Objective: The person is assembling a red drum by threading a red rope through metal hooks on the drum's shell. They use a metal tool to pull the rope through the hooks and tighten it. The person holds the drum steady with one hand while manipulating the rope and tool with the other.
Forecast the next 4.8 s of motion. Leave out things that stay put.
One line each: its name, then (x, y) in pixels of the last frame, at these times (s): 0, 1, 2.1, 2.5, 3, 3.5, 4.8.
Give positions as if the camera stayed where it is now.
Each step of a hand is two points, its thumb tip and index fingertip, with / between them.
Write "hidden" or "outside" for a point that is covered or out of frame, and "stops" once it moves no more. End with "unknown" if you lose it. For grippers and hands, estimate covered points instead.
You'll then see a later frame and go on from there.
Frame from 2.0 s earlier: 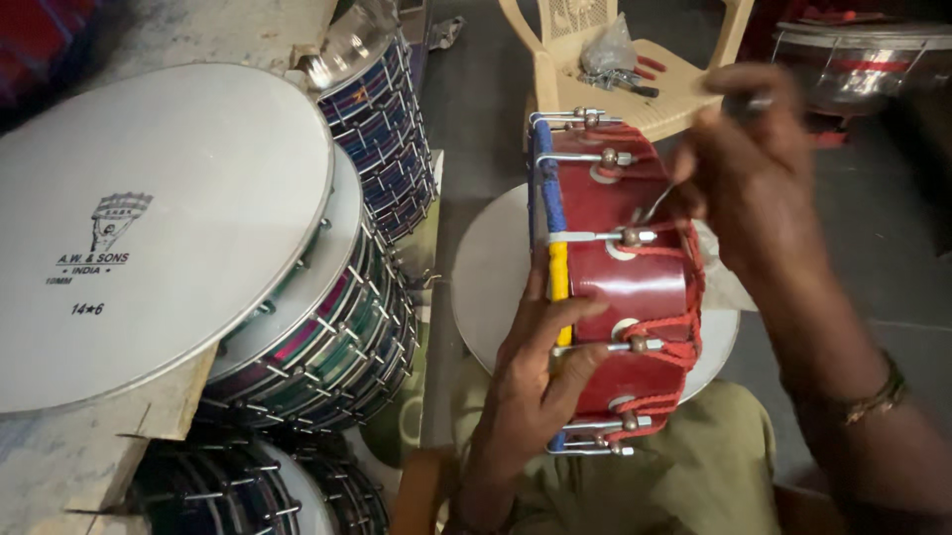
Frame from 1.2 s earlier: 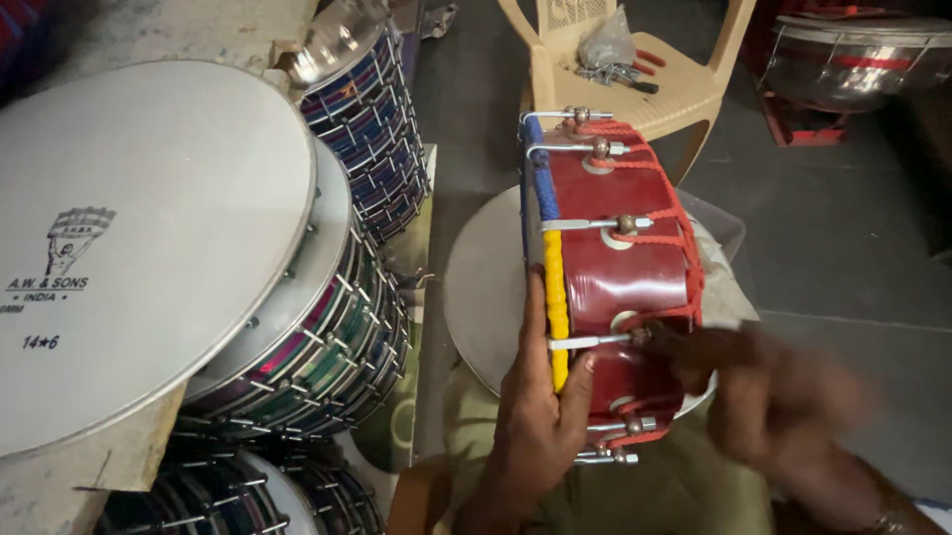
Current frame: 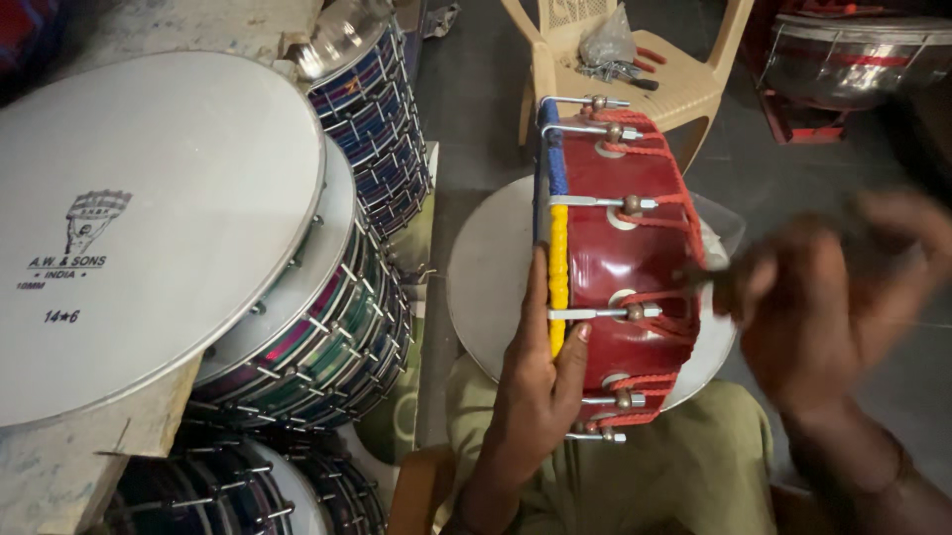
metal wrench: (773, 265) (741, 339) (734, 255) (777, 243) (711, 227) (721, 321) (521, 241)
left hand: (582, 328)/(536, 250) (573, 334)/(536, 266) (578, 333)/(544, 266) stops
right hand: (792, 257)/(821, 218) (747, 342)/(755, 320) (720, 243)/(749, 214) (768, 222)/(796, 181) (699, 189)/(711, 158) (739, 331)/(717, 300) (538, 263)/(531, 218)

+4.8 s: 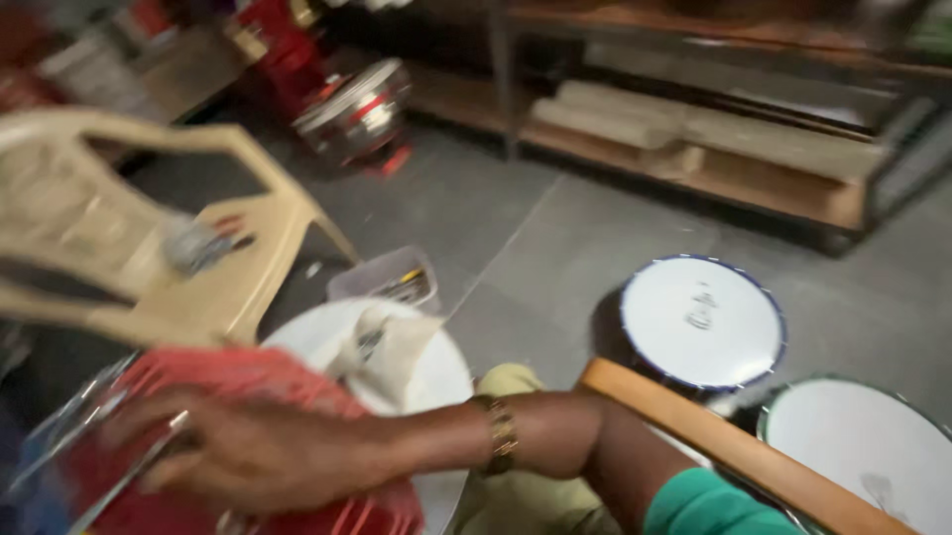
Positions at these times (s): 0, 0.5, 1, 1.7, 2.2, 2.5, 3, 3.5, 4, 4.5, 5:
red drum with red rope: hidden hidden (384, 326) (302, 412) (264, 431) (271, 418) (275, 423) (270, 425) (283, 420) (282, 419) (280, 428)
metal wrench: (137, 468) (242, 353) (332, 255) (309, 239) (379, 430) (370, 461) (343, 347) (377, 459) (402, 400) (361, 382) (318, 390)

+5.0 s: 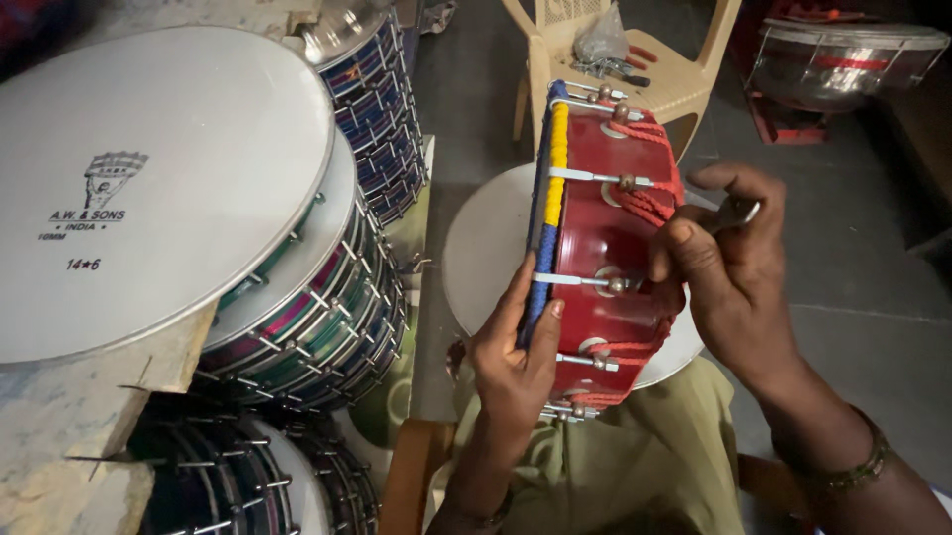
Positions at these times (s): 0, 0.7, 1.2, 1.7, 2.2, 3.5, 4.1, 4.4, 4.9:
metal wrench: (692, 242) (691, 247) (668, 229) (727, 226) (725, 264) (707, 302) (742, 324) (707, 323) (765, 271)
left hand: (554, 305)/(527, 256) (552, 306)/(525, 255) (549, 308)/(522, 258) (553, 310)/(526, 258) (556, 311)/(529, 259) (560, 317)/(533, 264) (571, 319)/(546, 263) (564, 320)/(541, 267) (578, 323)/(548, 268)
right hand: (680, 223)/(705, 181) (678, 227)/(704, 183) (656, 197)/(661, 159) (724, 199)/(747, 162) (725, 259)/(760, 216) (698, 302)/(725, 285) (739, 306)/(771, 285) (709, 315)/(710, 291) (768, 255)/(798, 212)

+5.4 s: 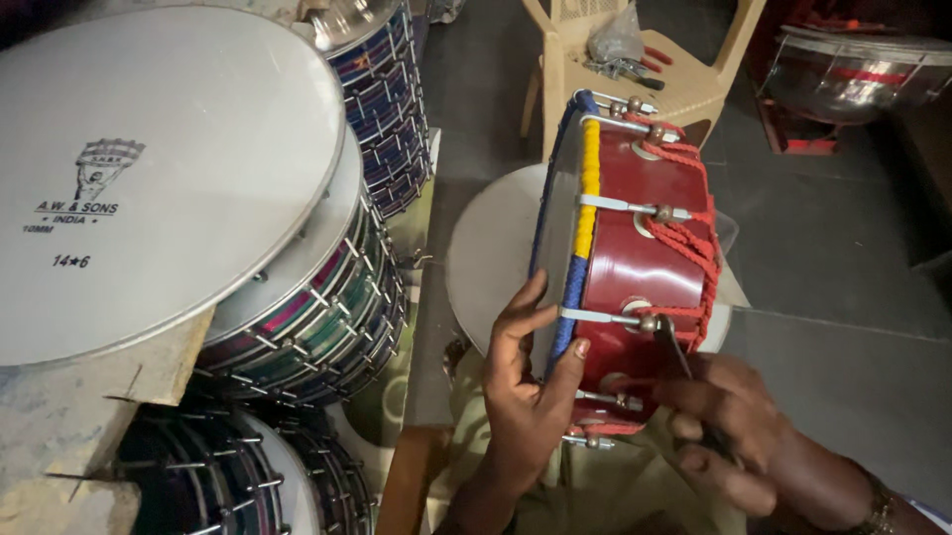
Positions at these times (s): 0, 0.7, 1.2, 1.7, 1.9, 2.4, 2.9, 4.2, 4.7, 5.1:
red drum with red rope: (625, 267) (621, 268) (620, 261) (620, 274) (618, 266) (619, 261) (613, 271) (591, 220) (599, 228) (632, 282)
metal wrench: (696, 389) (777, 290) (744, 338) (765, 307) (752, 369) (730, 333) (725, 254) (729, 311) (700, 331) (728, 352)
left hand: (578, 345)/(555, 309) (573, 342)/(549, 293) (570, 341)/(550, 297) (568, 342)/(547, 295) (569, 342)/(547, 296) (571, 340)/(551, 293) (571, 321)/(547, 276) (534, 317)/(517, 281) (546, 331)/(525, 291) (567, 354)/(534, 296)
right hand: (683, 439)/(672, 397) (776, 283)/(817, 234) (740, 342)/(755, 308) (760, 294)/(797, 247) (749, 383)/(792, 362) (714, 329)/(746, 303) (700, 229)/(729, 188) (714, 301)/(700, 295) (688, 330)/(667, 337) (721, 349)/(695, 351)

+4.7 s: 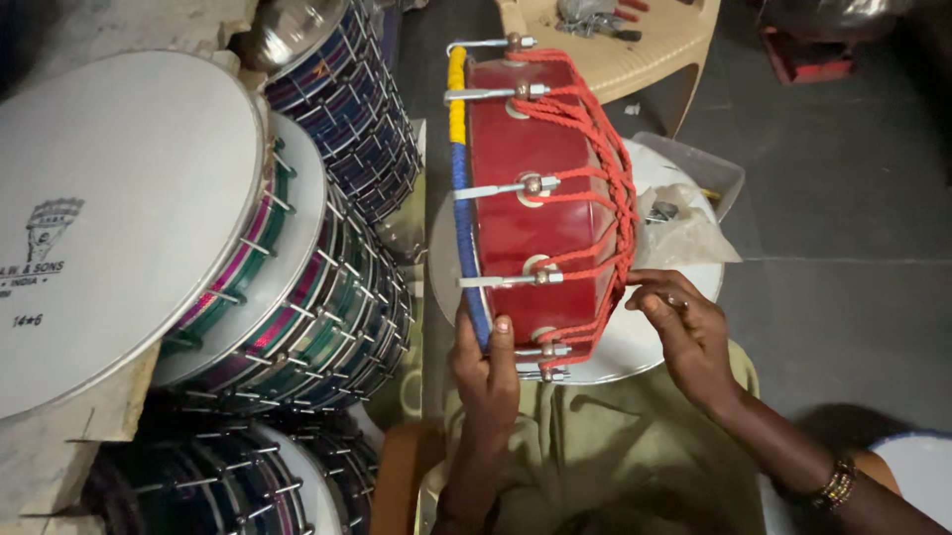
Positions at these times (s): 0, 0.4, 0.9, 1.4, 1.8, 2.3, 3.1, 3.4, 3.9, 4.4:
red drum with red rope: (541, 208) (563, 263) (553, 271) (542, 256) (534, 254) (522, 235) (527, 242) (521, 237) (517, 231) (520, 240)
metal wrench: (663, 299) (691, 318) (696, 305) (757, 287) (728, 263) (677, 296) (658, 177) (623, 299) (625, 216) (666, 265)
left hand: (500, 320)/(478, 282) (503, 345)/(471, 289) (491, 310)/(441, 235) (501, 287)/(443, 218) (497, 294)/(443, 220) (493, 285)/(439, 207) (490, 307)/(451, 232) (493, 301)/(449, 226) (491, 291)/(449, 215) (492, 276)/(438, 201)
right hand: (649, 300)/(633, 308) (682, 316)/(659, 320) (684, 304)/(661, 311) (771, 268)/(744, 254) (772, 253)/(799, 222) (685, 308)/(659, 290) (684, 135)/(675, 121) (671, 321)/(655, 323) (620, 211)/(632, 190) (693, 265)/(672, 231)

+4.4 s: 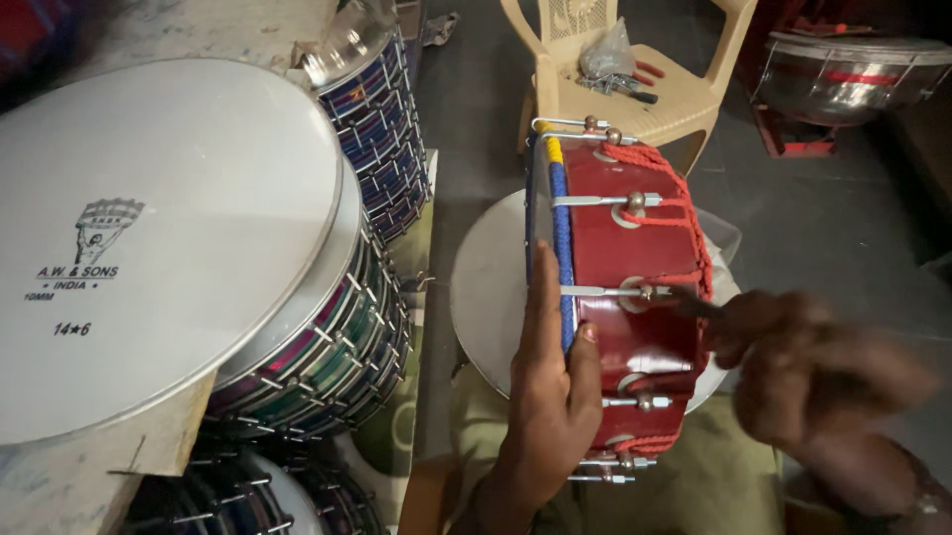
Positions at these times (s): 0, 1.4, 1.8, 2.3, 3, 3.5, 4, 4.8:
red drum with red rope: (619, 294) (632, 287) (657, 293) (655, 286) (650, 293) (636, 285) stops
metal wrench: (751, 330) (701, 332) (776, 220) (745, 339) (814, 287) (710, 315) (790, 254) (795, 324)
left hand: (583, 326)/(537, 247) (598, 319)/(550, 238) (621, 332)/(580, 247) (622, 326)/(576, 245) (600, 326)/(571, 263) (581, 319)/(549, 261) (586, 319)/(554, 260) (580, 326)/(547, 266)
right hand: (781, 334)/(759, 298) (705, 346)/(701, 348) (789, 183)/(791, 145) (781, 376)/(770, 340) (827, 276)/(868, 249) (730, 331)/(738, 308) (793, 238)/(810, 202) (803, 314)/(829, 279)

